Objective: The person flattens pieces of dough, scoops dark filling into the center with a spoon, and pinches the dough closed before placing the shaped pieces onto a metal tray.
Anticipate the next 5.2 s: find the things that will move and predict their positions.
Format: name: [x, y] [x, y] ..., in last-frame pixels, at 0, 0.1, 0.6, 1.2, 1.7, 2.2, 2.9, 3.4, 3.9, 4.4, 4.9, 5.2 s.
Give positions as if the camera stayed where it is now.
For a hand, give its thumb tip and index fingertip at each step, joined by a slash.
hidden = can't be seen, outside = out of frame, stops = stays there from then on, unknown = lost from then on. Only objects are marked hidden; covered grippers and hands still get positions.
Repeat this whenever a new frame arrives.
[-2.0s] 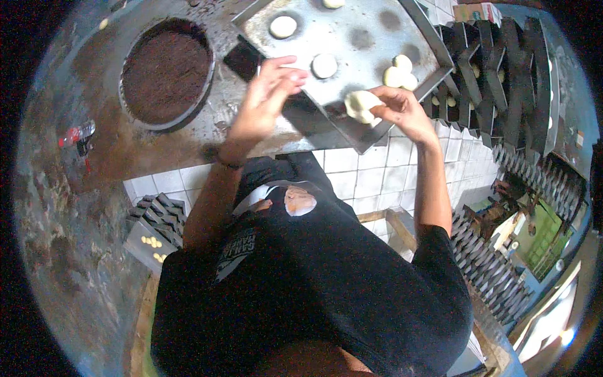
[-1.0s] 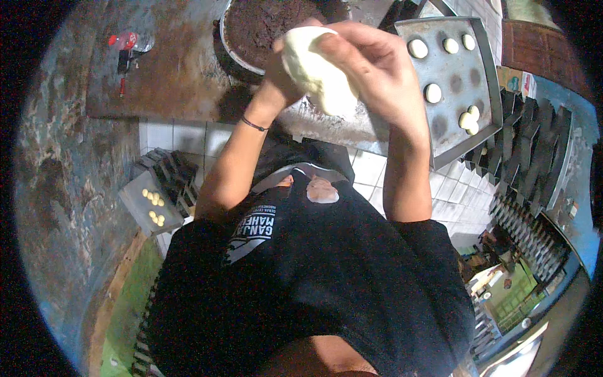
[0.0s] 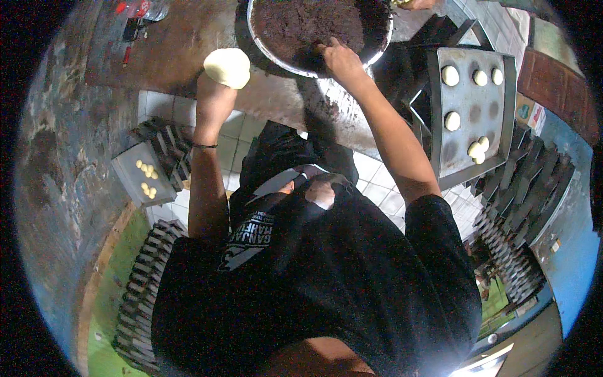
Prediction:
metal spoon: [320, 49] [321, 52] [303, 61] [295, 66] [327, 102] [344, 123] stops
pale dough piece: [227, 68] [228, 72] [247, 65] [281, 59] [325, 88] [361, 94] [449, 113] [493, 158] [479, 157] [442, 150] [448, 153] [448, 153]
left hand: [237, 75]/[233, 65] [238, 78]/[234, 68] [260, 70]/[253, 58] [295, 65]/[288, 50] [328, 104]/[331, 86] [360, 99]/[367, 86] [472, 115]/[470, 107] [501, 185]/[516, 155] [473, 158]/[488, 141] [450, 148]/[462, 118] [468, 170]/[475, 157] [472, 164]/[474, 160]
right hand: [327, 55]/[326, 51] [325, 57]/[326, 57] [321, 65]/[310, 62] [330, 105]/[318, 82] [328, 127]/[349, 75] [373, 116]/[387, 75] [449, 129]/[450, 112] [483, 171]/[486, 155] [483, 168]/[490, 155] [433, 152]/[453, 136] [485, 149]/[491, 137] [478, 146]/[480, 132]

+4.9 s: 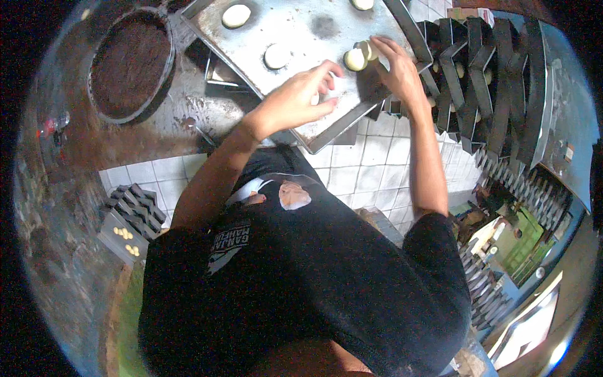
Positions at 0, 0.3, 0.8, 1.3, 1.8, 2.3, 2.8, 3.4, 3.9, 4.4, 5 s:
metal spoon: [201, 132] [201, 132] [201, 132] [201, 132] [201, 132] [180, 119] [170, 73] [123, 107] [106, 112] [192, 121] [202, 126]
pale dough piece: [367, 50] [367, 53] [374, 68] [198, 61] [128, 119] [92, 141] [84, 148] [96, 136] [95, 119] [114, 115] [90, 130]
left hand: [335, 102]/[338, 78] [365, 91]/[368, 85] [366, 36]/[375, 51] [148, 32]/[188, 25] [142, 134]/[121, 102] [97, 143]/[95, 137] [88, 148]/[87, 143] [103, 137]/[98, 131] [100, 121]/[97, 113] [119, 118]/[118, 109] [89, 141]/[95, 115]
right hand: [376, 62]/[373, 41] [370, 65]/[363, 48] [372, 78]/[377, 67] [196, 31]/[202, 35] [119, 96]/[139, 92] [184, 118]/[183, 110] [166, 76]/[174, 75] [116, 109]/[112, 111] [116, 135]/[89, 128] [173, 129]/[177, 112] [88, 135]/[91, 112]

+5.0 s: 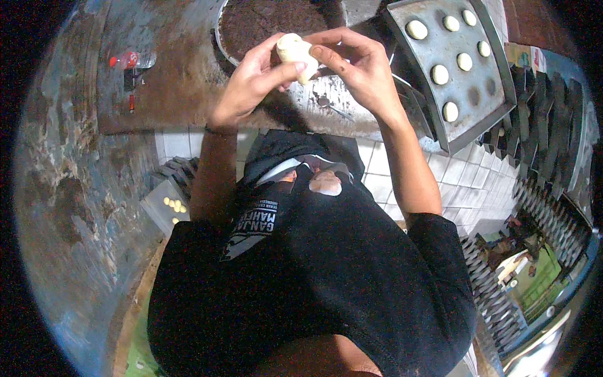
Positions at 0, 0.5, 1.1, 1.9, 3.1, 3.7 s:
pale dough piece: [297, 57] [303, 50] [368, 50] [503, 86] [482, 99] [479, 97]
left hand: [305, 67]/[308, 45] [293, 42]/[308, 39] [362, 34]/[359, 28] [517, 99]/[515, 85] [479, 98]/[488, 65] [376, 43]/[359, 17]
right hand: [311, 59]/[313, 38] [315, 57]/[314, 31] [375, 52]/[380, 25] [485, 88]/[486, 73] [476, 100]/[483, 89] [502, 89]/[492, 81]

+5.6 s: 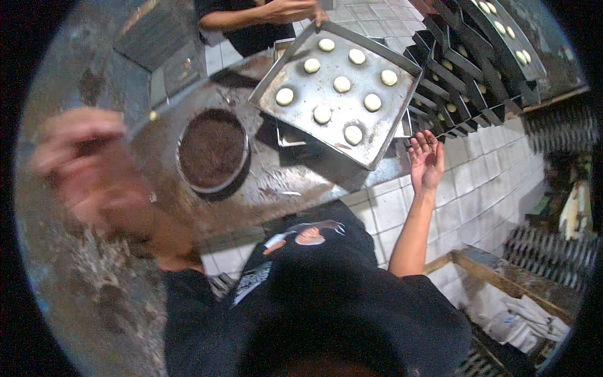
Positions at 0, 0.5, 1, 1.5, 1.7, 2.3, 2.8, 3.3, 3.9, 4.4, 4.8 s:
metal spoon: [287, 192] [287, 192] [287, 192] [287, 192] [287, 192] [281, 190] [244, 161] [251, 169] [210, 177] [279, 192] [287, 197]
pale dough piece: hidden [330, 122] [322, 127] [261, 126] [236, 135] [221, 187] [188, 209] [185, 207] [186, 184] [199, 183] [193, 177]
left hand: [95, 182]/[72, 151] [284, 162]/[278, 161] [281, 158]/[278, 156] [244, 113]/[266, 121] [219, 122]/[238, 125] [234, 189]/[228, 180] [200, 203]/[198, 202] [199, 202]/[194, 200] [200, 180]/[190, 175] [214, 178]/[211, 178] [215, 183]/[209, 163]
right hand: [441, 146]/[426, 132] [371, 137]/[372, 125] [325, 130]/[325, 128] [264, 132]/[268, 127] [238, 120]/[241, 121] [288, 190]/[292, 186] [243, 158]/[244, 156] [243, 165]/[244, 163] [216, 184]/[191, 179] [248, 189]/[247, 171] [199, 184]/[197, 165]

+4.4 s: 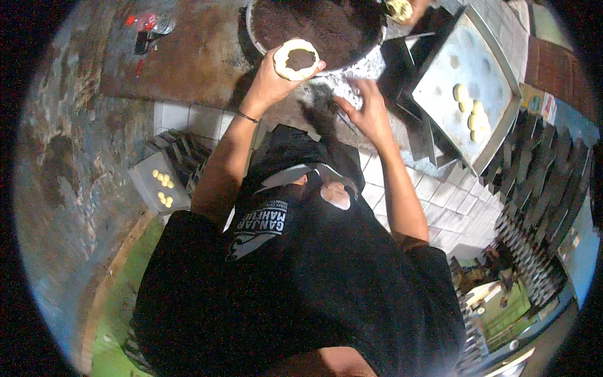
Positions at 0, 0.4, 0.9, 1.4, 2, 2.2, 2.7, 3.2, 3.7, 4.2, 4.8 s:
pale dough piece: [297, 59] [328, 63] [320, 63] [343, 67] [406, 89] [441, 113] [484, 109] [516, 119] [524, 133] [505, 123] [434, 88]
left hand: [322, 68]/[310, 59] [337, 87]/[346, 53] [339, 95]/[343, 58] [331, 49]/[346, 52] [404, 81]/[409, 71] [422, 90]/[433, 92] [494, 105]/[489, 86] [525, 136]/[524, 105] [534, 146]/[534, 125] [495, 121]/[516, 108] [416, 104]/[406, 62]
right hand: [338, 102]/[350, 80] [331, 83]/[343, 48] [335, 63]/[342, 53] [337, 93]/[343, 39] [416, 116]/[445, 64] [428, 126]/[442, 90] [477, 118]/[470, 98] [494, 146]/[492, 115] [505, 138]/[502, 121] [502, 157]/[503, 131] [426, 97]/[435, 76]

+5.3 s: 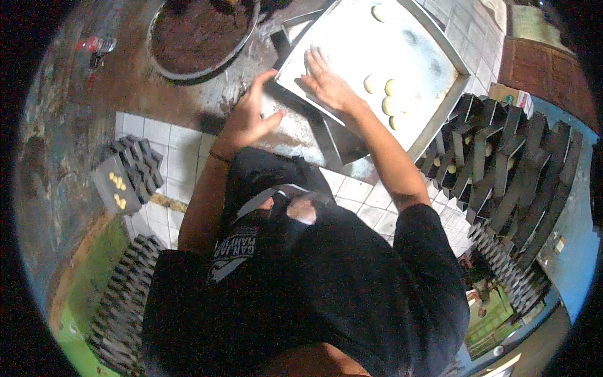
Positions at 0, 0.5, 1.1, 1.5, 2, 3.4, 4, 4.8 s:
metal spoon: [244, 122] [244, 122] [244, 122] [244, 122] [232, 111] [128, 67] [222, 119] [222, 119]
pale dough piece: [371, 84] [369, 83] [227, 33] [155, 74] [152, 79] [140, 65] [162, 78] [139, 82]
left hand: [282, 110]/[274, 72] [303, 99]/[297, 67] [196, 0]/[240, 28] [176, 59]/[183, 41] [161, 89]/[155, 78] [151, 67]/[146, 55] [173, 89]/[175, 76] [150, 66]/[171, 60]
right hand: [305, 79]/[313, 53] [372, 93]/[376, 82] [237, 18]/[243, 23] [149, 48]/[157, 51] [241, 128]/[241, 115] [164, 85]/[139, 66] [201, 107]/[216, 84] [137, 102]/[130, 52]

